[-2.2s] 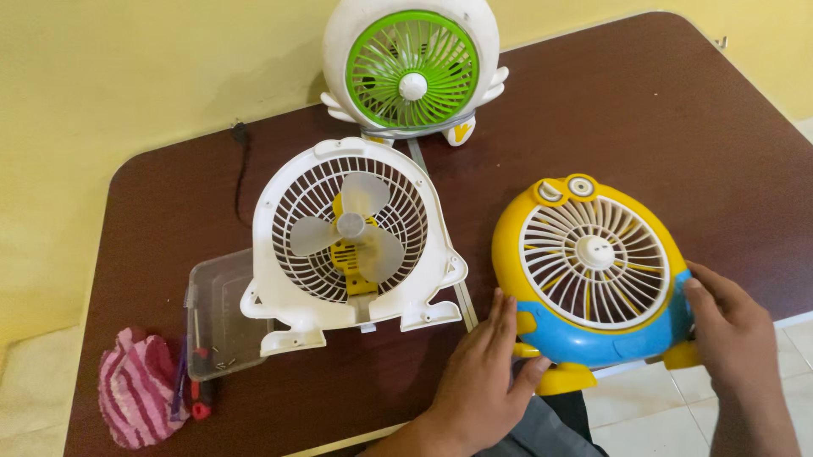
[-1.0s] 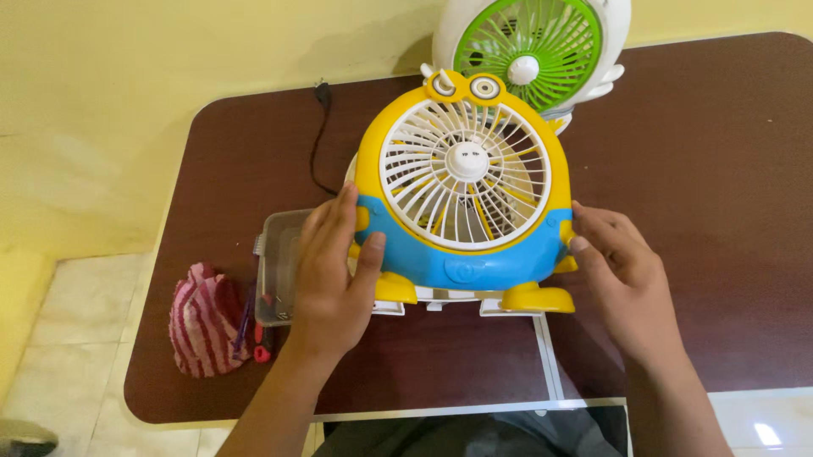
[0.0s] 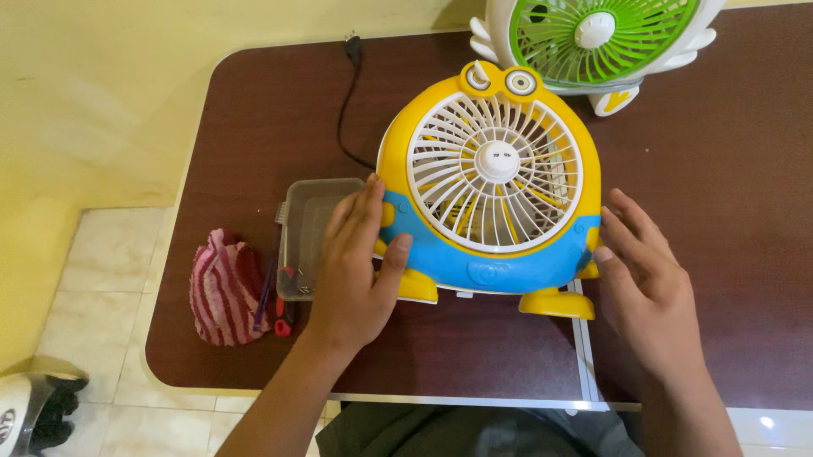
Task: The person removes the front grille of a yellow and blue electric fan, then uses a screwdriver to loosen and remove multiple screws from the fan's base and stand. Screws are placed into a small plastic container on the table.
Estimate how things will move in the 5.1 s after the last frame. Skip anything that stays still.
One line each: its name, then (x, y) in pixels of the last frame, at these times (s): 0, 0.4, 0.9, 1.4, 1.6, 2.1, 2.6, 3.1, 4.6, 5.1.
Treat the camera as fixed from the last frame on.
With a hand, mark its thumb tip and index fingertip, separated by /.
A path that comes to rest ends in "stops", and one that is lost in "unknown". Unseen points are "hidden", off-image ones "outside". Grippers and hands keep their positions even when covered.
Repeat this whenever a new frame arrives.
white fan body with rear grille: (484, 188) (484, 188) (484, 188) (484, 188) (484, 188) (484, 188) (490, 192) (492, 190) (507, 181) (500, 185)
left hand: (409, 237)/(377, 180) (393, 241)/(371, 184) (372, 222)/(380, 213) (370, 230)/(369, 212) (369, 225)/(370, 208) (369, 229)/(380, 241) (374, 235)/(385, 245) (405, 282)/(412, 290) (418, 96)/(430, 131) (426, 112)/(427, 133)
right hand: (607, 254)/(601, 213) (602, 254)/(599, 218) (607, 257)/(579, 251) (607, 257)/(573, 259) (597, 267)/(572, 254) (598, 262)/(576, 254) (624, 263)/(585, 264) (588, 296)/(581, 243) (596, 101)/(568, 126) (583, 114)/(562, 131)

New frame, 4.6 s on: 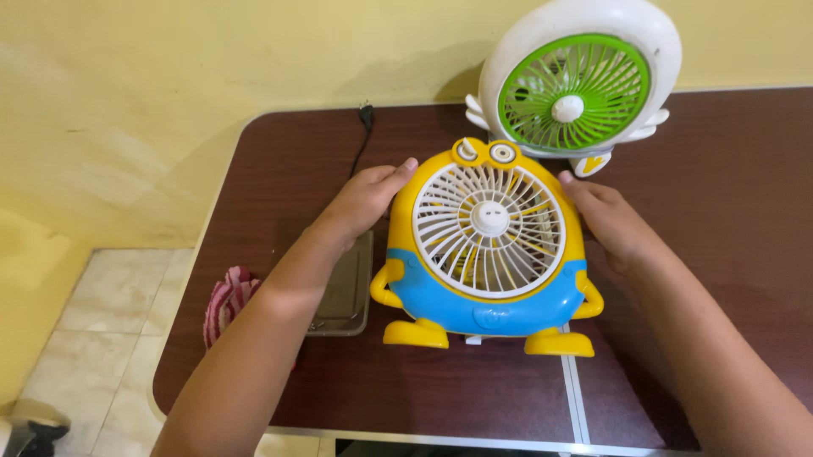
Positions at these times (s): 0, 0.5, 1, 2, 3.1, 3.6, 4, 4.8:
yellow and blue fan front cover: (488, 244) (483, 248) (487, 245) (523, 220) (521, 317) (509, 305) (502, 301) (502, 303)
white fan body with rear grille: (488, 237) (483, 241) (487, 238) (525, 144) (528, 263) (515, 279) (505, 283) (508, 286)
left hand: (411, 164)/(422, 192) (418, 176)/(419, 192) (415, 190)/(417, 199) (426, 229)/(420, 184) (427, 296)/(416, 259) (421, 306)/(417, 278) (428, 312)/(415, 284) (428, 317)/(409, 281)
right hand: (562, 173)/(541, 192) (552, 183)/(537, 196) (558, 195)/(543, 200) (614, 246)/(634, 196) (612, 328)/(631, 311) (595, 345)/(601, 330) (584, 342)/(583, 335) (598, 353)/(600, 335)

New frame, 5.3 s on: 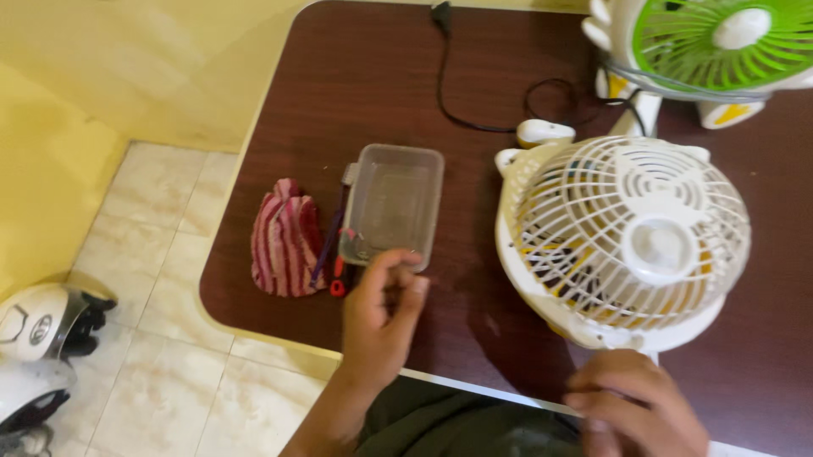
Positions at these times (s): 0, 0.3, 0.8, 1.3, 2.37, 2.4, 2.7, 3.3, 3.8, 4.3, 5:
red and black screwdriver: (343, 260) (343, 260) (343, 260) (334, 254) (365, 197) (373, 196) (404, 205) (397, 204) (396, 207) (394, 206) (390, 222)
clear plastic container: (393, 207) (393, 207) (395, 199) (403, 217) (420, 213) (420, 213) (423, 211) (419, 214) stops
left hand: (423, 281)/(417, 259) (331, 279)/(318, 269) (349, 277)/(317, 262) (322, 281)/(305, 266) (323, 141)/(323, 152) (336, 142)/(334, 153) (389, 151)/(378, 162) (368, 144)/(369, 156) (343, 139)/(361, 161) (337, 137)/(357, 159) (356, 169)/(360, 171)
right hand: (586, 390)/(586, 395) (450, 343)/(437, 319) (413, 300)/(397, 267) (424, 297)/(414, 273) (445, 282)/(437, 256) (448, 279)/(438, 254) (454, 280)/(443, 250) (451, 279)/(445, 246) (452, 285)/(454, 262) (453, 282)/(456, 278) (442, 287)/(449, 271)

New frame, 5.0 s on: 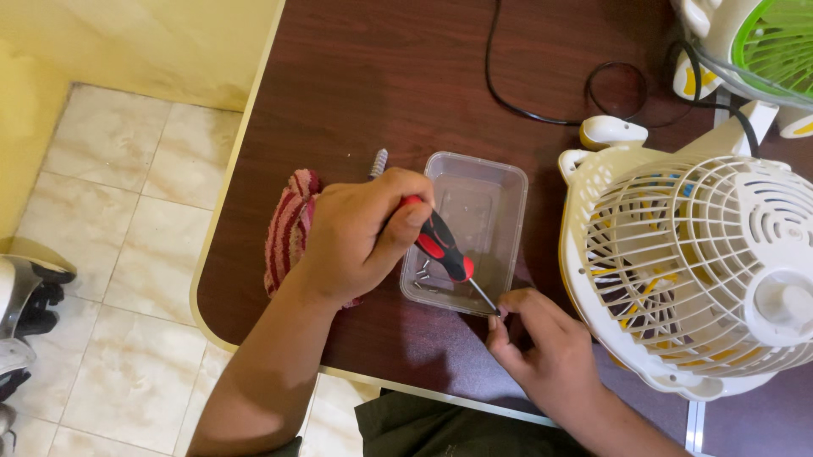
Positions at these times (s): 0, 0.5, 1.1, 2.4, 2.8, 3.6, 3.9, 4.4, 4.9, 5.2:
white fan body with rear grille: (705, 264) (705, 264) (705, 264) (705, 264) (705, 264) (689, 279) (684, 275) (690, 275) (688, 275) (683, 275)
red and black screwdriver: (450, 256) (434, 249) (435, 249) (461, 303) (551, 323) (729, 396) (724, 404) (724, 397) (757, 399) (773, 414)
left hand: (430, 205)/(426, 201) (390, 198)/(399, 193) (383, 198)/(396, 192) (421, 288)/(411, 263) (519, 304)/(497, 272) (747, 426)/(714, 350) (757, 449)/(719, 372) (750, 434)/(732, 370) (778, 436)/(781, 368) (793, 447)/(806, 397)
right hand: (492, 322)/(502, 305) (513, 315)/(513, 303) (513, 315)/(510, 301) (574, 377)/(576, 335) (727, 436)/(726, 424) (669, 414)/(694, 418) (664, 417)/(688, 417) (668, 416)/(692, 414) stops

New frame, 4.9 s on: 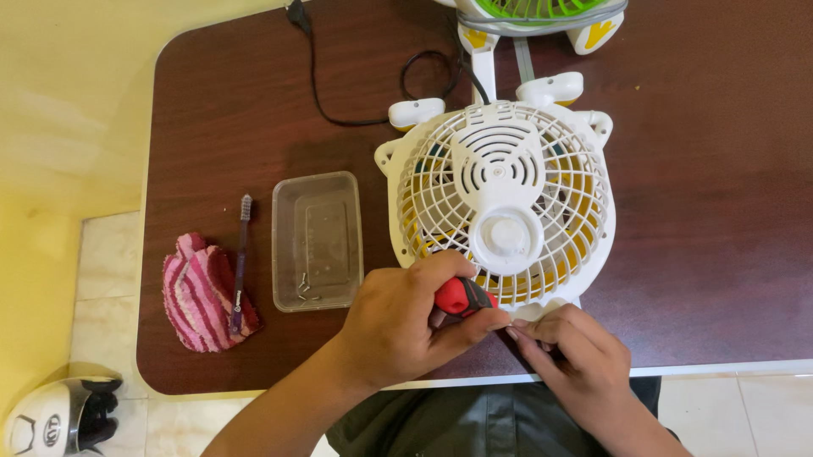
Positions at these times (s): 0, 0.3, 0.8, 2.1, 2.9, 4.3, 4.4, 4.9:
red and black screwdriver: (467, 297) (484, 305) (491, 296) (485, 287) (482, 301) (485, 297) (485, 299) (480, 284)
left hand: (505, 322)/(466, 265) (518, 327)/(490, 282) (490, 329)/(499, 245) (498, 317)/(483, 250) (505, 323)/(490, 269) (482, 319)/(477, 277) (494, 324)/(484, 281) (495, 305)/(479, 260)
right hand: (515, 336)/(529, 330) (517, 338)/(534, 334) (517, 335)/(534, 330) (510, 333)/(531, 332) (512, 331)/(530, 329) (510, 329)/(527, 326) (510, 329)/(527, 324) (519, 321)/(525, 307)

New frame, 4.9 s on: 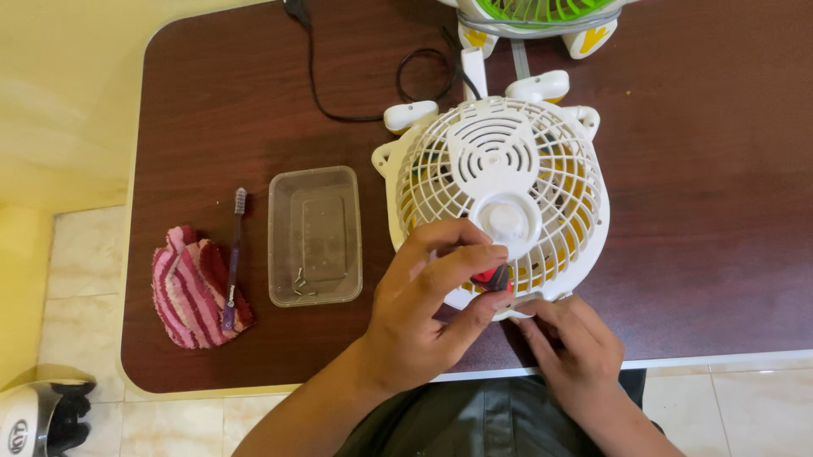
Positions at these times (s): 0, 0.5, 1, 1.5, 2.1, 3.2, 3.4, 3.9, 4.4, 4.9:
red and black screwdriver: (493, 275) (506, 285) (514, 280) (511, 294) (514, 312) (513, 294) (510, 293) (481, 321) (490, 327) (454, 310)
left hand: (505, 297)/(494, 251) (510, 312)/(508, 264) (527, 328)/(531, 283) (522, 317)/(525, 270) (518, 332)/(531, 289) (506, 334)/(533, 307) (522, 326)/(543, 303) (498, 332)/(494, 294) (502, 335)/(517, 292) (461, 328)/(449, 280)
right hand: (522, 318)/(529, 303) (526, 322)/(529, 309) (521, 328)/(524, 317) (516, 330)/(519, 319) (515, 332)/(519, 321) (514, 333)/(517, 322) (512, 330)/(516, 323) (511, 328)/(516, 320) (509, 329)/(517, 323) (511, 329)/(512, 314)

